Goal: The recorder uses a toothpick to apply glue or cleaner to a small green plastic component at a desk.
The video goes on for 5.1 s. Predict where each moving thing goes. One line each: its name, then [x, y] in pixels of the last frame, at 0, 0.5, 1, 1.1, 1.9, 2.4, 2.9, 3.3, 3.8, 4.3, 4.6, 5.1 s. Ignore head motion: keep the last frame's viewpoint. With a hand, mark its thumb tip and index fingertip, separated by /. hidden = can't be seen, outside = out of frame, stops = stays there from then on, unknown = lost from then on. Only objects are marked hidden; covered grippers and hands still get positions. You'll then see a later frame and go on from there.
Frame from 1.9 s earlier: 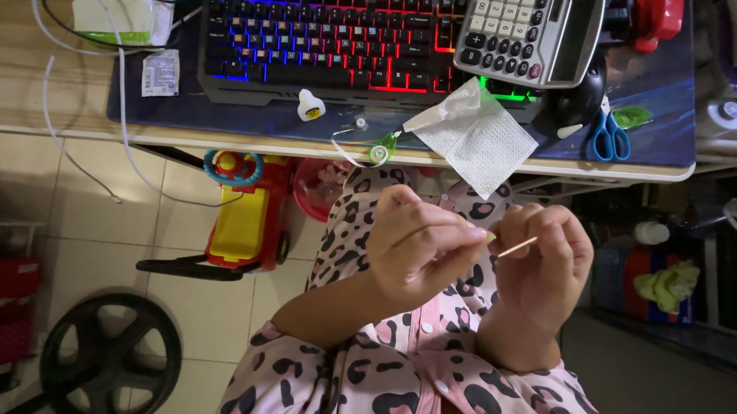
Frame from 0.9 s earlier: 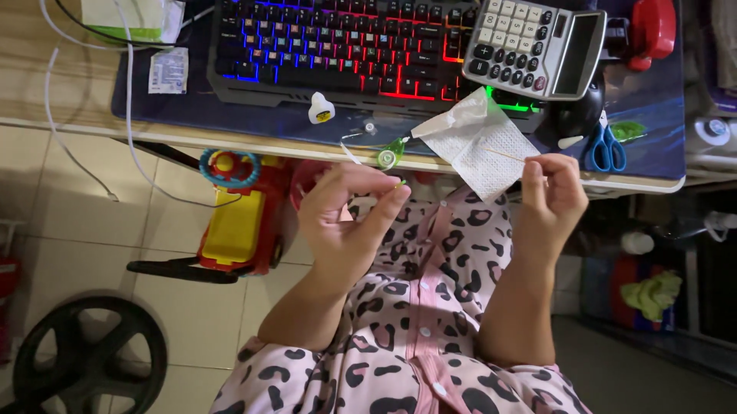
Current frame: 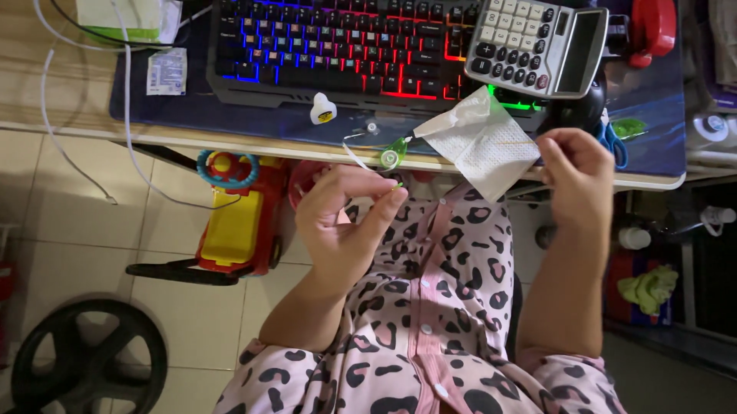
wooden toothpick: [515, 143] [506, 138] [506, 143] [495, 142] stops
tiny green plastic piece: [400, 185] [406, 186] [412, 182] [414, 183] [430, 193] [439, 199] [442, 212] [437, 207] hidden hidden hidden hidden
left hand: [401, 189]/[388, 188] [407, 191]/[395, 186] [412, 189]/[400, 185] [413, 189]/[404, 186] [417, 194]/[410, 179] [422, 204]/[425, 187] [432, 218]/[424, 190] [428, 210]/[414, 196] [375, 184]/[360, 179] [391, 167]/[381, 154] [398, 158]/[377, 146] [394, 160]/[378, 150]
right hand: [547, 141]/[544, 139] [531, 140]/[534, 141] [528, 150]/[534, 141] [531, 151]/[540, 138] [433, 180]/[418, 182] [449, 193]/[439, 205] [454, 208]/[444, 208] [451, 203]/[443, 204] [426, 136]/[427, 131] [423, 156]/[407, 142] stops

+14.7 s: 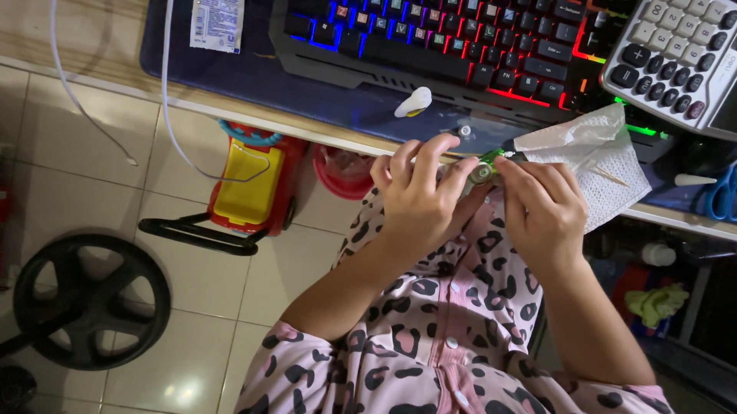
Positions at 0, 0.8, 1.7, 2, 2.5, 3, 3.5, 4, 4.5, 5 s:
right hand: [509, 174]/[502, 157] [511, 178]/[500, 159] [512, 172]/[504, 160] [516, 172]/[502, 161] [517, 160]/[517, 148] [514, 158]/[511, 147] [516, 153]/[511, 148] [513, 155]/[512, 149] [514, 152]/[514, 147] [514, 158]/[514, 151]

